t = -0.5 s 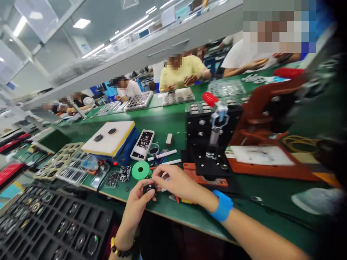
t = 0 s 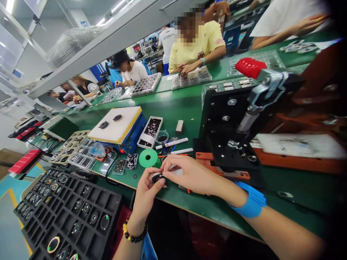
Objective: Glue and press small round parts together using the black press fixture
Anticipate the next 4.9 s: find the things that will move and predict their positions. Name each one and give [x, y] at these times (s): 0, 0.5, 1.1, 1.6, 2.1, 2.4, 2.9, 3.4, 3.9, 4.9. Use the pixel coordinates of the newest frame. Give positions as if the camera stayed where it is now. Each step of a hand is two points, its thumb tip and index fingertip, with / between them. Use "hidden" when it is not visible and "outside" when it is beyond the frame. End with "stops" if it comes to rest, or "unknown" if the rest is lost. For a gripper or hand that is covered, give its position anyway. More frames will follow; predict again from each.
left hand: [164, 178]/[160, 172] [164, 179]/[160, 175] [168, 178]/[163, 175] [167, 178]/[163, 175] [167, 178]/[163, 175] [163, 176]/[159, 173] [162, 177]/[159, 174] [163, 177]/[159, 174] [164, 179]/[161, 175] [167, 182]/[163, 178]

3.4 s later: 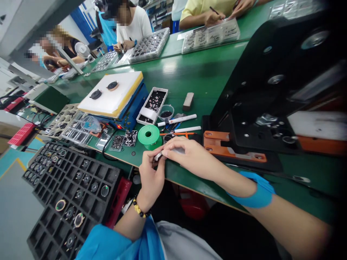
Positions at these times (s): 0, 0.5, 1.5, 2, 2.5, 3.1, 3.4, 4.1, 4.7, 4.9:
small white wiping cloth: [178, 150] [178, 152] [179, 153] [178, 157] [177, 160] [178, 154] [179, 151] stops
left hand: [164, 155]/[161, 152] [165, 157]/[162, 153] [170, 160]/[165, 157] [166, 164]/[163, 159] [166, 158]/[163, 155] [166, 159]/[164, 153] [165, 158]/[163, 154] [166, 160]/[162, 156] stops
right hand: [164, 151]/[162, 157] [165, 152]/[163, 158] [167, 156]/[169, 158] [167, 157]/[166, 159] [169, 153]/[171, 158] [170, 154]/[171, 157] [168, 153]/[169, 157] [169, 154]/[169, 159] stops

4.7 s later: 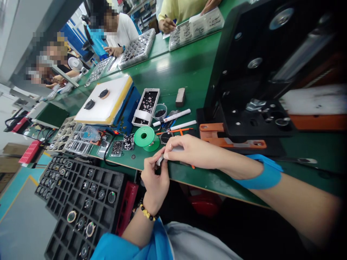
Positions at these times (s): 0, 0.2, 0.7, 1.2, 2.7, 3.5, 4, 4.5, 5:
round black watch case: [158, 165] [158, 165] [158, 164] [158, 165] [151, 160] [150, 160] [152, 159] [155, 161] [155, 160]
small white wiping cloth: [177, 149] [177, 149] [176, 149] [176, 150] [174, 148] [173, 150] [175, 154] [177, 153] [173, 157]
left hand: [165, 160]/[161, 157] [165, 160]/[161, 157] [164, 160]/[160, 156] [164, 160]/[159, 157] [153, 155]/[154, 153] [152, 154]/[153, 154] [154, 154]/[154, 152] [159, 156]/[157, 154] [158, 155]/[156, 154]
right hand: [167, 155]/[169, 159] [167, 155]/[169, 158] [164, 154]/[166, 157] [164, 154]/[165, 160] [155, 155]/[158, 159] [154, 157]/[157, 160] [161, 153]/[160, 157] [165, 155]/[167, 160] [163, 154]/[167, 157]

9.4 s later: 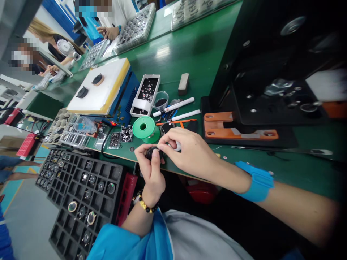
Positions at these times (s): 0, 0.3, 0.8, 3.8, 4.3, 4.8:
small white wiping cloth: [177, 147] [177, 145] [179, 143] hidden [164, 153] [172, 147]

